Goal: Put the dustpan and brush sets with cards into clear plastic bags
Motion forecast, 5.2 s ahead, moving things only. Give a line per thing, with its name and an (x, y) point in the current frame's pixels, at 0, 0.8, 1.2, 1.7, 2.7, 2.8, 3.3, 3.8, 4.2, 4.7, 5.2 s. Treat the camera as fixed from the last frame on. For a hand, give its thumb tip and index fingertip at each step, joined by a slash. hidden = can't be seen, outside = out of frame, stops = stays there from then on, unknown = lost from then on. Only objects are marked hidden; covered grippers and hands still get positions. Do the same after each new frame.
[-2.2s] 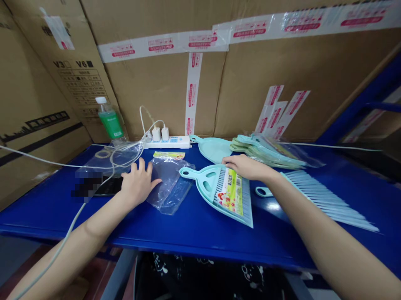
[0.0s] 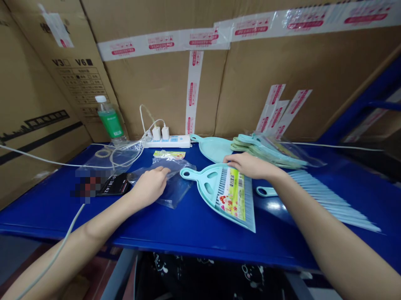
light blue dustpan and brush set: (221, 191) (205, 198) (204, 193) (203, 195) (204, 193) (202, 194) (201, 197) (203, 194) (204, 193) (198, 201) (199, 203)
clear plastic bag: (169, 183) (164, 183) (165, 178) (165, 177) (165, 183) (165, 183) (166, 177) (171, 183) (173, 187) (173, 195) (174, 196)
yellow-green printed card: (231, 193) (213, 203) (211, 197) (209, 201) (211, 198) (209, 199) (209, 201) (210, 199) (211, 197) (205, 206) (206, 208)
left hand: (163, 177)/(169, 172) (163, 174)/(169, 172) (167, 175)/(166, 176) (161, 174)/(163, 174) (167, 175)/(168, 170) (170, 176)/(173, 167) (179, 180)/(186, 170) (161, 169)/(166, 159) (157, 172)/(165, 159) (157, 172)/(169, 161) (160, 173)/(168, 168)
right hand: (228, 163)/(227, 171) (216, 169)/(212, 177) (218, 166)/(213, 172) (216, 167)/(211, 174) (218, 165)/(214, 172) (218, 166)/(213, 173) (216, 167)/(211, 174) (216, 167)/(212, 174) (217, 166)/(213, 174) (211, 171)/(208, 179) (205, 175)/(207, 183)

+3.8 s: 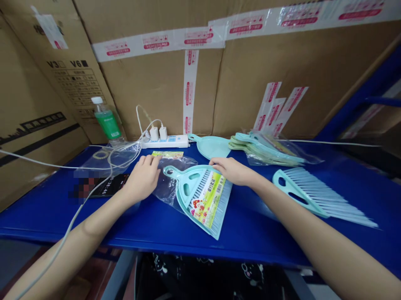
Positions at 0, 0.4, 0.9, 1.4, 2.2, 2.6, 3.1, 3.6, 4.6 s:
light blue dustpan and brush set: (200, 193) (202, 193) (196, 200) (196, 202) (195, 207) (190, 205) (184, 204) (187, 198) (193, 187)
clear plastic bag: (169, 183) (171, 187) (171, 195) (172, 196) (172, 199) (173, 201) (170, 200) (174, 198) (181, 192)
yellow-green printed card: (207, 198) (209, 197) (203, 205) (204, 207) (202, 214) (196, 210) (189, 210) (194, 205) (207, 191)
left hand: (159, 169)/(163, 160) (155, 173)/(162, 160) (155, 173)/(166, 162) (158, 173)/(166, 169) (157, 176)/(164, 169) (151, 172)/(159, 166) (147, 173)/(155, 168) (150, 174)/(157, 169) (152, 175)/(158, 167)
right hand: (214, 166)/(210, 173) (214, 166)/(211, 173) (208, 171)/(206, 178) (203, 175)/(204, 183) (199, 164)/(209, 185) (201, 169)/(207, 185) (202, 173)/(200, 181) (207, 172)/(201, 173) (204, 167)/(201, 159)

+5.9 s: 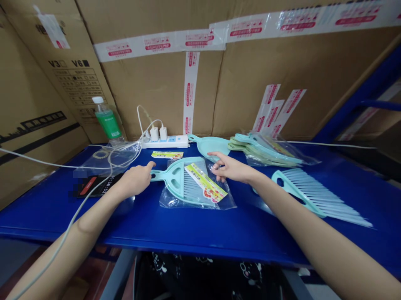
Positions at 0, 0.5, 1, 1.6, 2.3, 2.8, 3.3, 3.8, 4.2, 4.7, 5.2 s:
clear plastic bag: (197, 187) (197, 188) (197, 188) (197, 186) (197, 186) (197, 188) (198, 189) (197, 190) (195, 195) (196, 197) (194, 194)
yellow-green printed card: (206, 182) (205, 185) (205, 182) (201, 182) (200, 180) (200, 181) (199, 182) (197, 185) (197, 191) (195, 193) (192, 191)
left hand: (146, 174)/(151, 166) (146, 173)/(151, 166) (146, 174)/(151, 168) (146, 174)/(151, 169) (146, 175)/(150, 170) (146, 172)/(149, 168) (184, 211)/(187, 198) (174, 202)/(184, 208) (165, 200)/(176, 208) (159, 193)/(168, 201) (158, 182)/(165, 190)
right hand: (211, 172)/(206, 156) (209, 185)/(205, 174) (209, 185)/(207, 172) (205, 183)/(205, 170) (202, 181)/(206, 175) (209, 172)/(208, 167) (212, 167)/(205, 160) (211, 167)/(206, 166) (220, 174)/(215, 175) (217, 186)/(212, 177) (217, 194)/(226, 184)

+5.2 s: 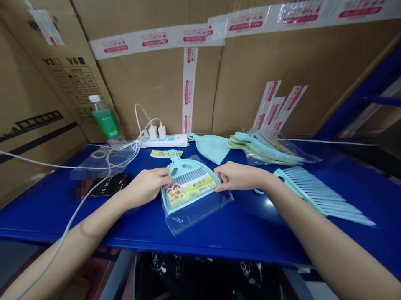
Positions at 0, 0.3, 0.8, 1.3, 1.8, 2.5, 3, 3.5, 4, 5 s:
light blue dustpan and brush set: (189, 181) (188, 180) (190, 181) (192, 180) (198, 183) (202, 183) stops
clear plastic bag: (193, 193) (193, 193) (194, 194) (193, 194) (198, 195) (203, 194) (203, 194) (204, 194) (204, 192) (204, 187)
yellow-green printed card: (191, 190) (190, 189) (192, 191) (193, 192) (197, 194) (203, 194) stops
left hand: (156, 182)/(163, 190) (157, 179)/(162, 187) (159, 178)/(166, 185) (159, 178)/(169, 182) (166, 181)/(173, 184) (177, 223)/(186, 197) (173, 225)/(188, 208) (172, 222)/(181, 219) (174, 204)/(177, 211) (170, 199)/(173, 203)
right hand: (216, 193)/(225, 183) (210, 173)/(218, 176) (213, 176)/(205, 166) (209, 170)/(201, 158) (220, 176)/(206, 161) (223, 173)/(209, 163) (224, 204)/(202, 175) (223, 204)/(202, 174) (230, 205)/(202, 174) (222, 201)/(200, 174)

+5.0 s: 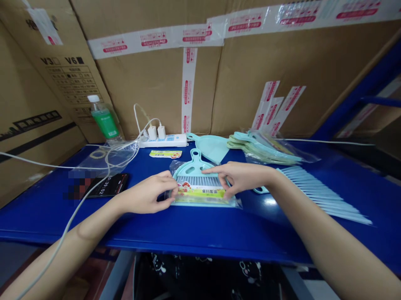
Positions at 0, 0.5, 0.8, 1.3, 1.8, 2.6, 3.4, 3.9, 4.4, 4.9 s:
left hand: (170, 199)/(172, 204) (173, 192)/(175, 196) (174, 193)/(180, 193) (172, 192)/(181, 191) (170, 189)/(179, 192) (172, 190)/(181, 195) (171, 191)/(184, 195) (170, 193)/(184, 195) (171, 192)/(184, 196) (175, 193)/(189, 193)
right hand: (222, 200)/(200, 174) (214, 192)/(200, 173) (223, 202)/(199, 174) (223, 198)/(199, 174) (224, 197)/(199, 174) (223, 197)/(199, 174) (222, 198)/(200, 174) (223, 198)/(199, 173) (225, 194)/(199, 173) (226, 192)/(197, 176)

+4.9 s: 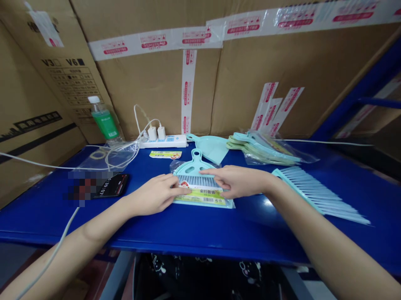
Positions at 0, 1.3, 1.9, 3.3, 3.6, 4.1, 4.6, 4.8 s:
left hand: (175, 194)/(189, 193) (169, 187)/(178, 194) (165, 187)/(168, 194) (173, 195)/(185, 194) (170, 191)/(177, 196) (168, 189)/(167, 197) (170, 190)/(174, 192) (171, 190)/(174, 191)
right hand: (226, 193)/(197, 176) (230, 191)/(214, 198) (233, 185)/(227, 197) (220, 190)/(202, 195) (227, 189)/(208, 196) (230, 185)/(222, 196) (227, 183)/(225, 196) (226, 182)/(223, 195)

